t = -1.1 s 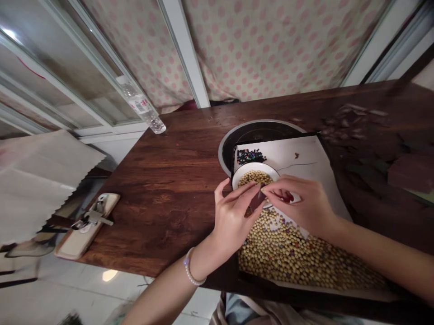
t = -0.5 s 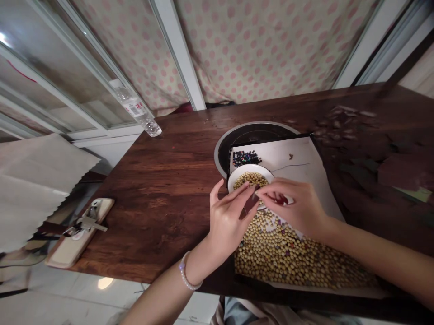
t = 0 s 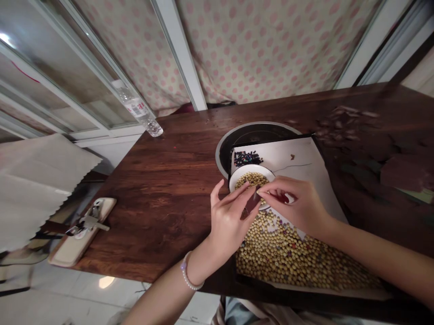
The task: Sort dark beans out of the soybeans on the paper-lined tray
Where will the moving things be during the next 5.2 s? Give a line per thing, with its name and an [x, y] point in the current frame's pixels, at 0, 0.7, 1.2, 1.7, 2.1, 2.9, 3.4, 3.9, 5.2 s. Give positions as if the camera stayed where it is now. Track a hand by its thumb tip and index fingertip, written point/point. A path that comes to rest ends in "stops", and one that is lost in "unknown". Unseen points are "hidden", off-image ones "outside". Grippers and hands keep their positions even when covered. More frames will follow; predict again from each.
dark brown sandpaper piece: [251, 200] [251, 199] [252, 196] [252, 196] [245, 190] [242, 186] [249, 190] stops
small yellow soybean: [258, 191] [258, 190] [270, 188] hidden hidden hidden hidden hidden hidden
right hand: [264, 194]/[260, 197] [264, 193]/[262, 194] [271, 188]/[271, 190] [277, 188]/[278, 192] [267, 195]/[265, 195] [316, 223]/[315, 232] [309, 257]/[299, 266] [313, 262]/[302, 262] [287, 252]/[281, 258]

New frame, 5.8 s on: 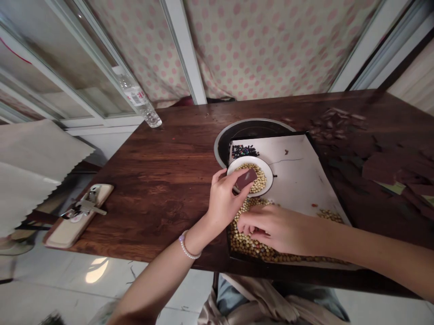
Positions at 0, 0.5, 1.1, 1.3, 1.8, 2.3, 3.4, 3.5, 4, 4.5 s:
dark brown sandpaper piece: [245, 180] [246, 180] [250, 189] stops
small yellow soybean: hidden hidden hidden hidden [254, 180] [255, 186] [254, 185] [254, 188] [251, 189] [253, 184]
left hand: [251, 184]/[251, 171] [251, 185]/[251, 172] [259, 194]/[258, 181] [258, 191]/[256, 179] [258, 191]/[256, 178] [257, 192]/[257, 178] [254, 194]/[256, 177] stops
right hand: [255, 234]/[246, 240] [256, 229]/[253, 230] [260, 181]/[256, 179] [262, 183]/[252, 178] [263, 184]/[260, 177] [262, 188]/[266, 173] [262, 188]/[259, 186] [261, 191]/[256, 186] [261, 191]/[255, 183] [261, 186]/[264, 181]

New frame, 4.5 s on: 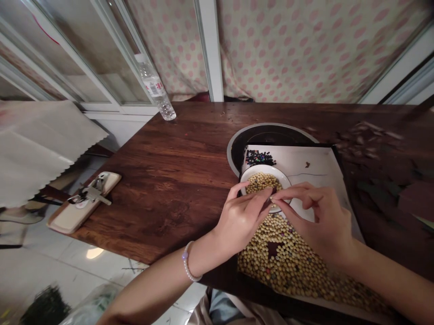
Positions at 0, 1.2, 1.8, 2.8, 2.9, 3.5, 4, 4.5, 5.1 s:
right hand: [282, 202]/[288, 197] [280, 203]/[285, 200] [279, 204]/[286, 204] [280, 203]/[288, 202] [280, 202]/[293, 202] [280, 201]/[297, 204] [282, 203]/[298, 203] [281, 204]/[287, 208] [281, 201]/[292, 206]

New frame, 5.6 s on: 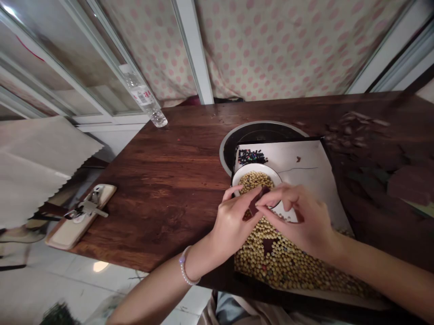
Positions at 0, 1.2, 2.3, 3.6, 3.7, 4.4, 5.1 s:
dark brown sandpaper piece: [257, 201] [252, 191] [258, 199] [260, 203] stops
left hand: [263, 207]/[265, 189] [258, 197]/[257, 184] [263, 205]/[266, 190] [263, 208]/[267, 193] stops
right hand: [268, 202]/[282, 208] [284, 217]/[286, 218] [271, 198]/[271, 197] [271, 207]/[278, 204] [273, 206]/[280, 202] [272, 208]/[285, 208] [269, 207]/[268, 209]

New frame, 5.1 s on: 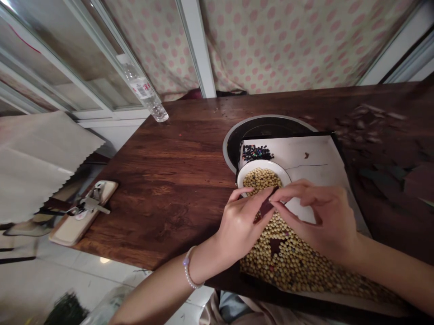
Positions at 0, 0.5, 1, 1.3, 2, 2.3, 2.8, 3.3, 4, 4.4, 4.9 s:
small yellow soybean: [270, 200] [266, 207] [272, 195] [267, 206] [273, 195] [270, 206] [274, 199] [271, 199] [271, 204] [269, 208] [276, 189]
right hand: [278, 206]/[278, 209] [278, 205]/[284, 209] [280, 200]/[287, 193] [279, 207]/[290, 216] [280, 207]/[294, 218] [280, 208]/[300, 220] [282, 206]/[293, 213] [283, 203]/[298, 212] [284, 205]/[302, 220] [284, 208]/[304, 225] [286, 194]/[300, 200]

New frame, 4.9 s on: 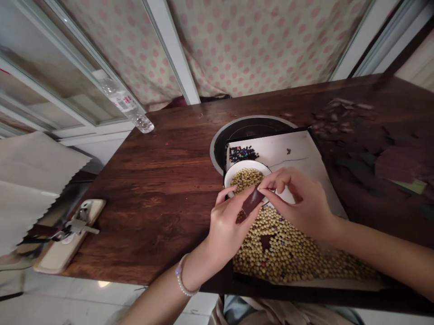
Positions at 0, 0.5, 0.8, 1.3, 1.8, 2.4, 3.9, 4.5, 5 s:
dark brown sandpaper piece: [252, 200] [239, 188] [237, 184] [231, 180] [232, 181] [250, 198] [248, 195] [251, 199] [251, 200]
small yellow soybean: [258, 189] [261, 185] [260, 178] hidden hidden hidden hidden hidden hidden
small yellow soybean: hidden hidden hidden hidden hidden [255, 196] [255, 196] [257, 193] [252, 205]
left hand: [259, 206]/[260, 189] [246, 194]/[243, 181] [245, 191]/[240, 177] [240, 186]/[235, 173] [240, 187]/[236, 173] [257, 203]/[257, 188] [254, 201]/[257, 187] [255, 205]/[259, 188] [257, 205]/[260, 189]
right hand: [268, 193]/[280, 197] [265, 187]/[277, 185] [266, 186]/[267, 183] [261, 219]/[254, 222] [263, 221]/[256, 224] [265, 202]/[263, 196] [263, 200]/[265, 190] [265, 199]/[268, 199] [263, 201]/[268, 204]

